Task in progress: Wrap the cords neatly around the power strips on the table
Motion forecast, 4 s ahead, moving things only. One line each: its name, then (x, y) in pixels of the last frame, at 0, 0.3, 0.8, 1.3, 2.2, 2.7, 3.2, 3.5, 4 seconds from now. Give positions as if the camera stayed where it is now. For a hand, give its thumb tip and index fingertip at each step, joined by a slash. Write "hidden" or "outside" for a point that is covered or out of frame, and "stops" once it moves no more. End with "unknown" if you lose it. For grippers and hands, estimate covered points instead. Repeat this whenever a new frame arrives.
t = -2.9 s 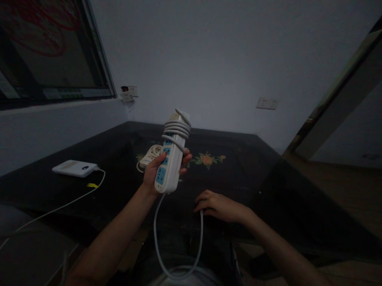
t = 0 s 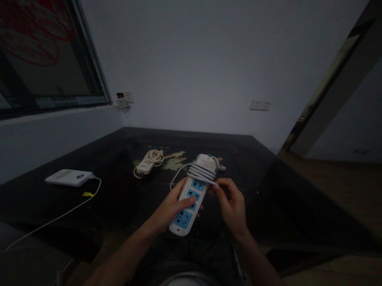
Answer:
white power strip with blue sockets and grey cord: (194, 193) (195, 196) (195, 195) (192, 195) (194, 192) (187, 193) (194, 203) (199, 231) (180, 197)
left hand: (198, 197)/(196, 180) (199, 202)/(195, 181) (199, 199)/(187, 177) (196, 197)/(187, 180) (193, 199)/(195, 188) (182, 190)/(191, 198) (183, 207)/(195, 208) (189, 236)/(190, 235) (178, 200)/(177, 197)
right hand: (215, 185)/(213, 187) (218, 182)/(218, 186) (219, 181)/(218, 185) (212, 186)/(212, 189) (210, 190)/(203, 184) (211, 190)/(204, 198) (193, 182)/(193, 184) (188, 187)/(195, 185) (195, 174)/(200, 176)

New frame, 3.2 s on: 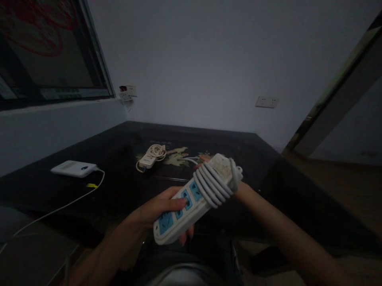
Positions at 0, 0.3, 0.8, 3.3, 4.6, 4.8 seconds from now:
white power strip with blue sockets and grey cord: (196, 199) (200, 225) (182, 191) (189, 196) (178, 166) (171, 158)
left hand: (186, 202)/(197, 203) (191, 230)/(192, 229) (180, 195)/(179, 191) (170, 201)/(186, 202) (179, 172)/(177, 171) (173, 162)/(174, 163)
right hand: (196, 177)/(195, 180) (191, 183)/(198, 181) (198, 170)/(203, 172) (186, 178)/(186, 177) (190, 161)/(191, 167) (196, 161)/(197, 171)

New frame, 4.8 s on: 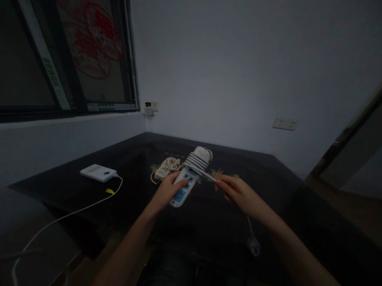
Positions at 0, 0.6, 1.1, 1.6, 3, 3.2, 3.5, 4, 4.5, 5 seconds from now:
white power strip with blue sockets and grey cord: (190, 176) (196, 181) (198, 186) (193, 185) (188, 194) (211, 225) (221, 247) (209, 208) (204, 193) (206, 203)
left hand: (191, 180)/(190, 180) (193, 186)/(197, 186) (195, 189)/(196, 177) (187, 188)/(195, 185) (179, 192)/(191, 204) (193, 229)/(213, 221) (213, 255)/(219, 231) (209, 210)/(209, 197) (206, 196)/(205, 192) (202, 200)/(208, 209)
right hand: (216, 182)/(215, 193) (238, 201)/(231, 200) (232, 206)/(226, 204) (228, 220)/(219, 224) (230, 209)/(226, 212) (220, 206)/(220, 208) (218, 183)/(219, 185) (225, 199)/(226, 202) (223, 209)/(215, 206) (225, 205)/(217, 203)

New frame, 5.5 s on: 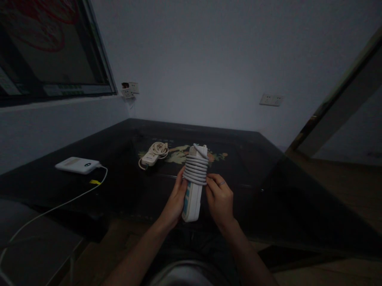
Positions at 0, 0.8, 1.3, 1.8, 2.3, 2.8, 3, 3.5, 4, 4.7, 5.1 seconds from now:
white power strip with blue sockets and grey cord: (195, 182) (187, 183) (191, 195) (193, 198) (205, 206) (232, 227) (229, 240) (218, 247) (206, 220) (198, 194) (201, 200)
left hand: (186, 178)/(189, 169) (192, 189)/(185, 171) (180, 205)/(196, 205) (180, 206)/(203, 208) (188, 227)/(210, 215) (218, 262)/(218, 193) (214, 255)/(212, 187) (208, 239)/(213, 188) (200, 211)/(207, 177) (204, 205)/(193, 182) (204, 213)/(194, 186)
right hand: (209, 183)/(201, 180) (212, 183)/(206, 181) (207, 197)/(201, 198) (214, 205)/(207, 203) (218, 208)/(216, 206) unknown

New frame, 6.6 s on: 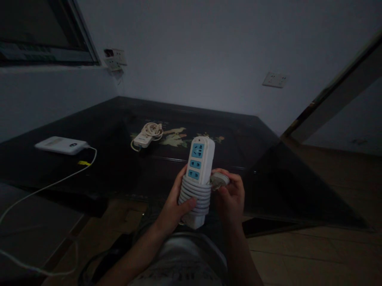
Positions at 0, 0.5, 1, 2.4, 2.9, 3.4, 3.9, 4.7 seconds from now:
white power strip with blue sockets and grey cord: (197, 182) (196, 183) (200, 186) (196, 188) (196, 190) (194, 189) (196, 182) (209, 188)
left hand: (195, 198)/(188, 166) (193, 199)/(186, 168) (197, 200)/(192, 169) (193, 184)/(198, 179) (195, 188)/(198, 184) (194, 186)/(198, 184) (191, 180)/(197, 178) (184, 202)/(196, 171)
right hand: (218, 185)/(221, 176) (218, 186)/(220, 175) (217, 188)/(220, 177) (209, 184)/(205, 169) (210, 189)/(205, 177) (207, 194)/(203, 182) (219, 187)/(218, 170) (241, 176)/(233, 171)

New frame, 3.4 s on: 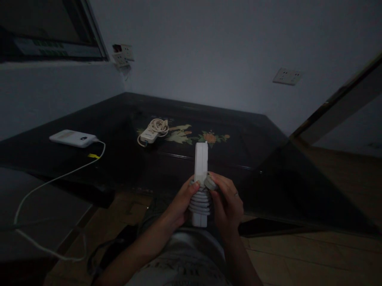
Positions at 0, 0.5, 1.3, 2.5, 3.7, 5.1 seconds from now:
white power strip with blue sockets and grey cord: (201, 185) (202, 179) (215, 186) (223, 191) (225, 198) (222, 196)
left hand: (200, 182)/(204, 181) (197, 177)/(203, 175) (191, 197)/(202, 168) (212, 182)/(207, 173) (214, 195)/(214, 180) (209, 181)/(210, 177)
right hand: (214, 190)/(210, 179) (226, 185)/(226, 168) (249, 175)/(240, 170) (242, 157)/(235, 156) (241, 162)/(236, 160) (245, 163)/(237, 159)

